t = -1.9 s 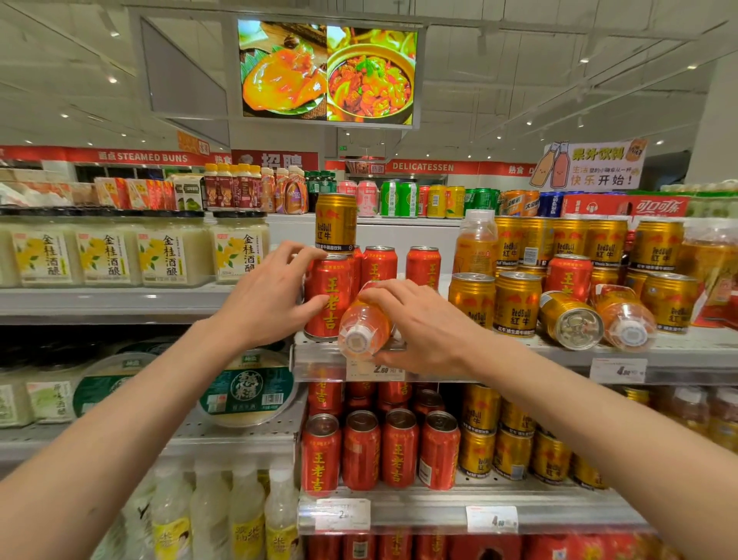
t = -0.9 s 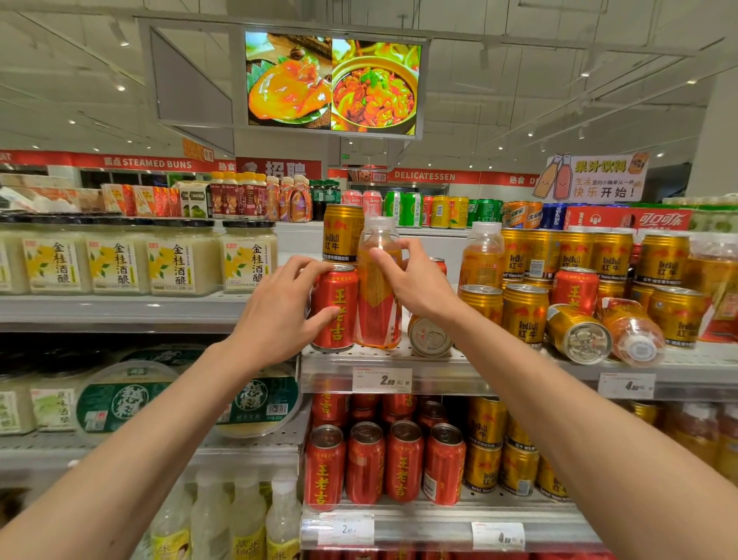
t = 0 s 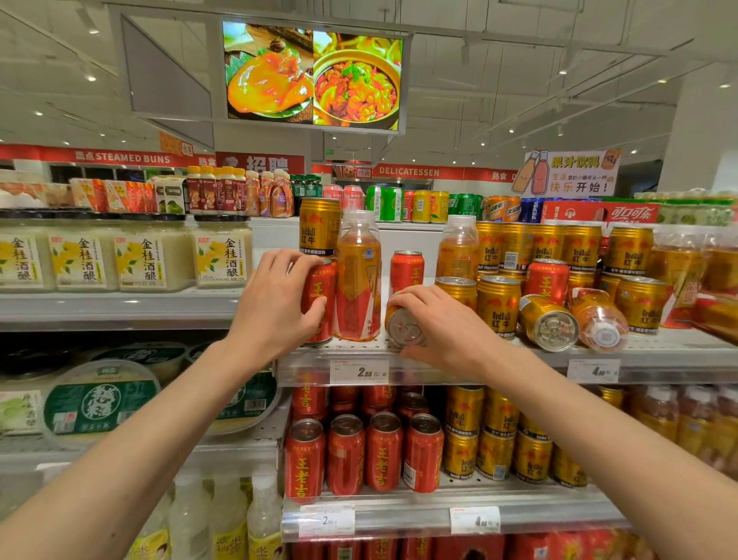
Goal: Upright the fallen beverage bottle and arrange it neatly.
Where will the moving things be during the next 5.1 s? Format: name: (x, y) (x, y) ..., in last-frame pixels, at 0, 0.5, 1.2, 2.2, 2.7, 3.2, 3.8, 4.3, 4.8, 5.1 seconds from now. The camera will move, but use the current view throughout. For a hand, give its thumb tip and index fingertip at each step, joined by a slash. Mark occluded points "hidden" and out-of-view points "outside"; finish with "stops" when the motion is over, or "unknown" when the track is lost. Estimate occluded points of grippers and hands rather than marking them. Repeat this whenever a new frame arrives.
gold Red Bull can: (407, 323) (396, 312) (391, 310) stops
gold Red Bull can: (549, 323) (549, 323) (549, 323) (549, 323) (549, 323) (549, 323) (547, 325) (549, 301) (534, 306) (536, 306)
left hand: (324, 297)/(318, 260) (325, 297)/(317, 260) (325, 299)/(317, 259) (431, 477)/(423, 438) (574, 448)/(558, 413) (568, 375)/(558, 339) (512, 307)/(506, 273) (521, 304)/(500, 277) (519, 305)/(502, 278) (517, 306)/(507, 276)
right hand: (398, 349)/(388, 293) (376, 288)/(386, 275) (378, 315)/(391, 264) (566, 483)/(562, 461) (682, 447)/(668, 426) (680, 371)/(666, 344) (555, 352)/(531, 288) (553, 314)/(543, 268) (539, 287)/(524, 279) (571, 282)/(554, 273)

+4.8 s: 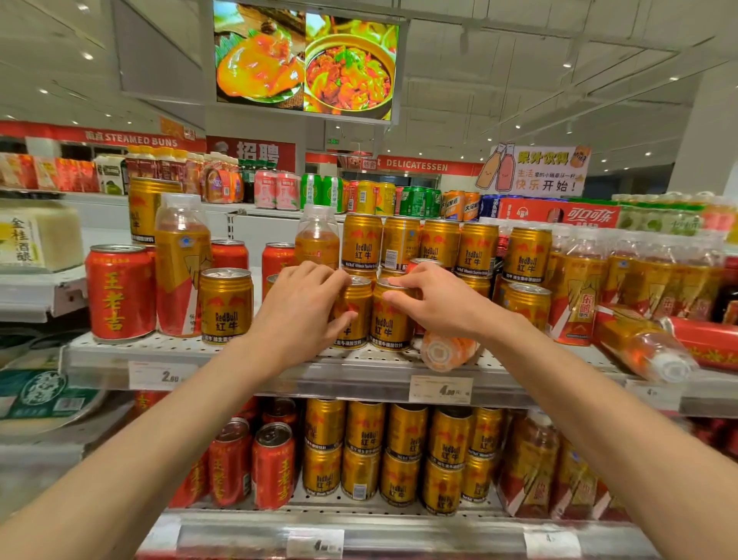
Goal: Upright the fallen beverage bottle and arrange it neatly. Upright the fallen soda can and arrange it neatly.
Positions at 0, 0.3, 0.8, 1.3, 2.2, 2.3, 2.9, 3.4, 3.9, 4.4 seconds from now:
amber energy drink bottle: (447, 346) (447, 346) (455, 336) (466, 286) stops
left hand: (358, 311)/(349, 279) (357, 312)/(356, 277) (358, 313)/(356, 278) (358, 312)/(354, 277) (356, 317)/(354, 278) (362, 326)/(358, 283) (361, 507)/(361, 471) (500, 516)/(493, 485) (627, 480)/(609, 446) (598, 350)/(585, 318)
right hand: (382, 291)/(384, 282) (407, 288)/(409, 276) (433, 379)/(434, 306) (456, 241)/(475, 234) (445, 311)/(492, 269) (451, 329)/(491, 285) (490, 526)/(489, 495) (617, 531)/(608, 505) (707, 496)/(686, 467) (710, 394)/(691, 330)

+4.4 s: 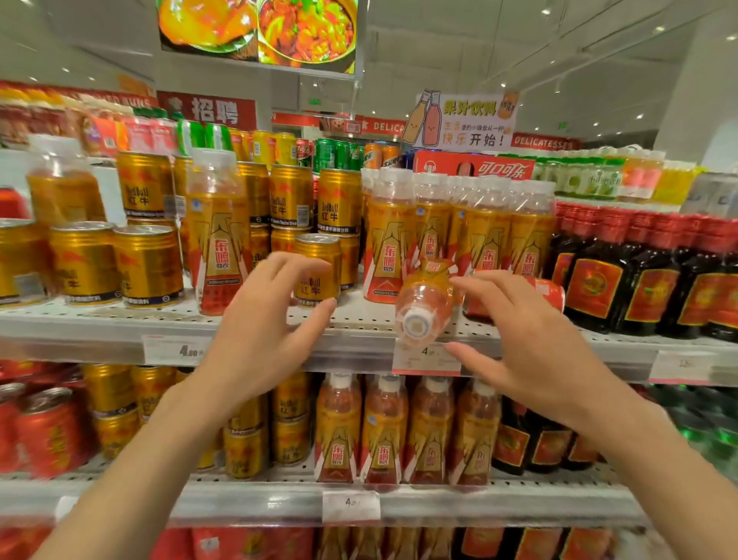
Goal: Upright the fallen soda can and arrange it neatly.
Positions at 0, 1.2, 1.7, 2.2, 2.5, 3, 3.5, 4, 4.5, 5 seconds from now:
amber energy drink bottle: (427, 303) (422, 251) (417, 252) stops
red herbal tea can: (528, 297) (528, 297) (528, 297) (512, 296) (508, 298) (489, 273) (477, 276) (475, 276) (504, 295) (434, 502)
left hand: (332, 302)/(328, 266) (328, 278)/(330, 236) (328, 278)/(329, 236) (329, 277)/(327, 237) (330, 280)/(324, 239) (332, 280)/(324, 239) (331, 280)/(324, 239) (331, 279)/(325, 238) (332, 294)/(321, 248) (264, 505)/(257, 462)
right hand: (448, 350)/(453, 279) (411, 188)/(436, 184) (423, 204)/(453, 171) (493, 313)/(516, 253) (497, 317)/(507, 261) (475, 268)/(496, 220) (458, 280)/(490, 220) (444, 287)/(486, 250) (475, 305)/(514, 257) (408, 528)/(436, 444)

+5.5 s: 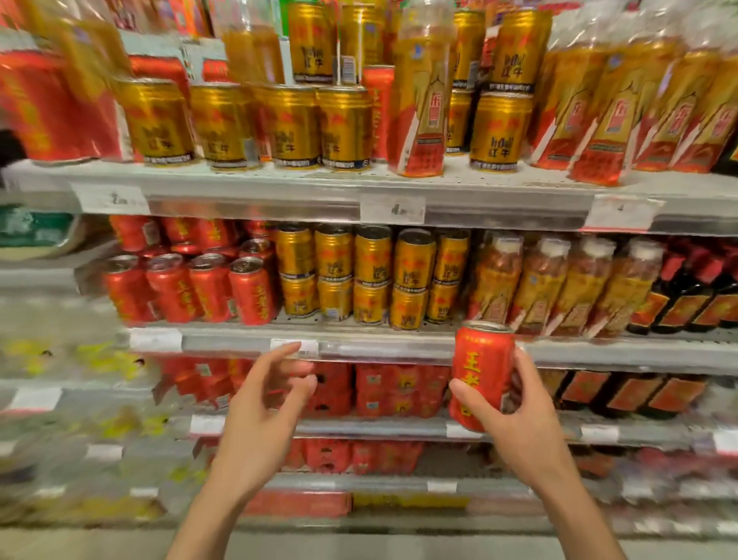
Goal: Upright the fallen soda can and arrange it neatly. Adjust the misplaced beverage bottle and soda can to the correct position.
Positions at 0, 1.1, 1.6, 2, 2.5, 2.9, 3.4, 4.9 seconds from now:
gold Red Bull can: (157, 122) (157, 122) (157, 122) (157, 122) (156, 126) (131, 119) (22, 121) (91, 164)
red herbal tea can: (481, 375) (257, 279) (175, 232) (146, 114) (168, 107) (191, 114) (126, 101) (172, 104)
left hand: (310, 378)/(306, 347) (149, 279)/(146, 252) (73, 232)/(67, 199) (88, 121)/(82, 80) (130, 102)/(116, 77) (113, 104)/(80, 88) outside (10, 131)/(2, 129)
right hand: (454, 384)/(484, 339) (222, 290)/(278, 245) (130, 244)/(198, 191) (94, 124)/(168, 69) (117, 110)/(176, 65) (136, 115)/(196, 73) (95, 122)/(118, 22) (33, 186)/(55, 105)

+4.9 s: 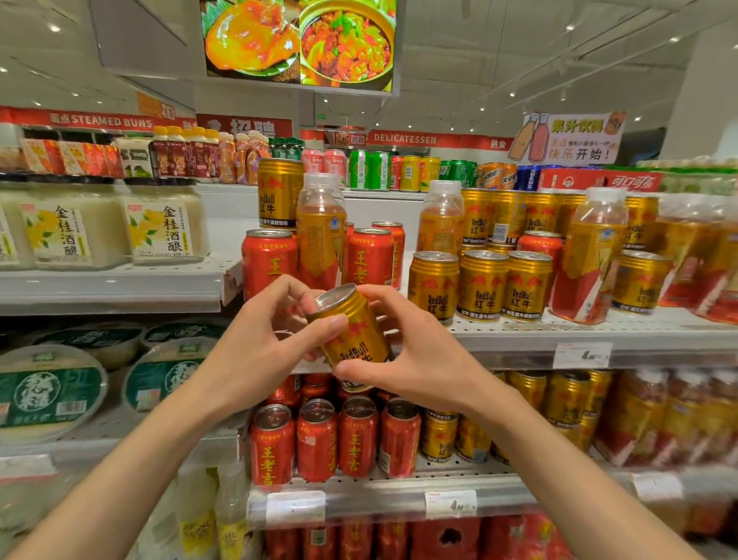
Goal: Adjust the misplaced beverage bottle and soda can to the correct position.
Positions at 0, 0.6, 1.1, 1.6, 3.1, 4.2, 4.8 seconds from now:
gold Red Bull can: (349, 335) (488, 470) (645, 485) (676, 418) (669, 294) (591, 281) (591, 281)
amber energy drink bottle: (589, 256) (589, 256) (589, 256) (589, 256) (606, 260) (604, 301) (620, 319)
left hand: (342, 323)/(317, 317) (363, 459)/(352, 436) (536, 480)/(513, 460) (554, 413)/(537, 393) (646, 225)/(586, 200) (637, 266)/(587, 243) (610, 301)/(578, 275)
right hand: (336, 368)/(348, 289) (468, 500)/(503, 427) (654, 511)/(653, 439) (676, 441)/(706, 382) (675, 303)/(690, 256) (655, 312)/(602, 270) (630, 340)/(610, 295)

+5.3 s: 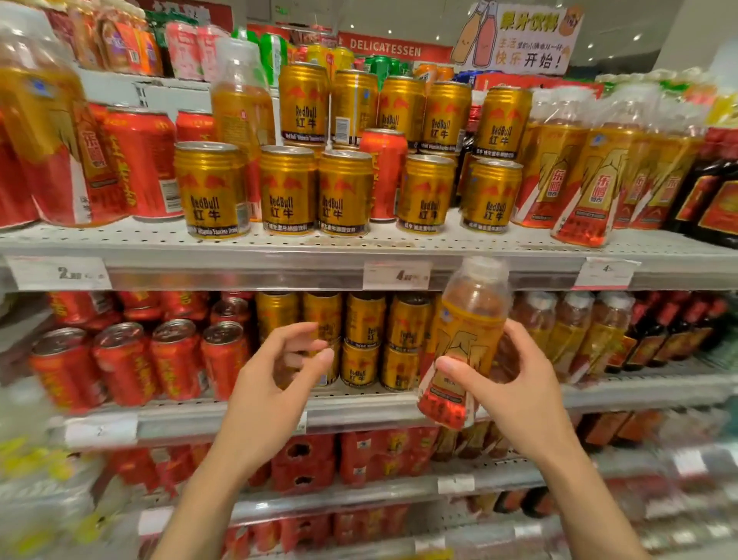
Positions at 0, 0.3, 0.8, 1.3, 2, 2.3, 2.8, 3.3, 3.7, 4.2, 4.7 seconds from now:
amber energy drink bottle: (465, 343) (544, 378) (675, 366) outside (709, 186) (683, 183) stops
left hand: (329, 353)/(323, 327) (379, 376)/(372, 357) (551, 363)/(538, 347) (622, 298)/(613, 276) (598, 225)/(577, 206) (597, 226)/(577, 207) (608, 287)/(591, 267) (536, 377)/(519, 362) (440, 369)/(433, 353) (378, 351)/(377, 332) (355, 219)/(344, 188)
right hand: (443, 363)/(464, 324) (523, 393)/(542, 359) (665, 384)/(670, 346) outside (712, 190)/(714, 163) (677, 213)/(700, 174) (712, 306)/(706, 285) (603, 379)/(601, 369) (523, 384)/(524, 373) (470, 361)/(468, 350) (440, 189)/(447, 171)

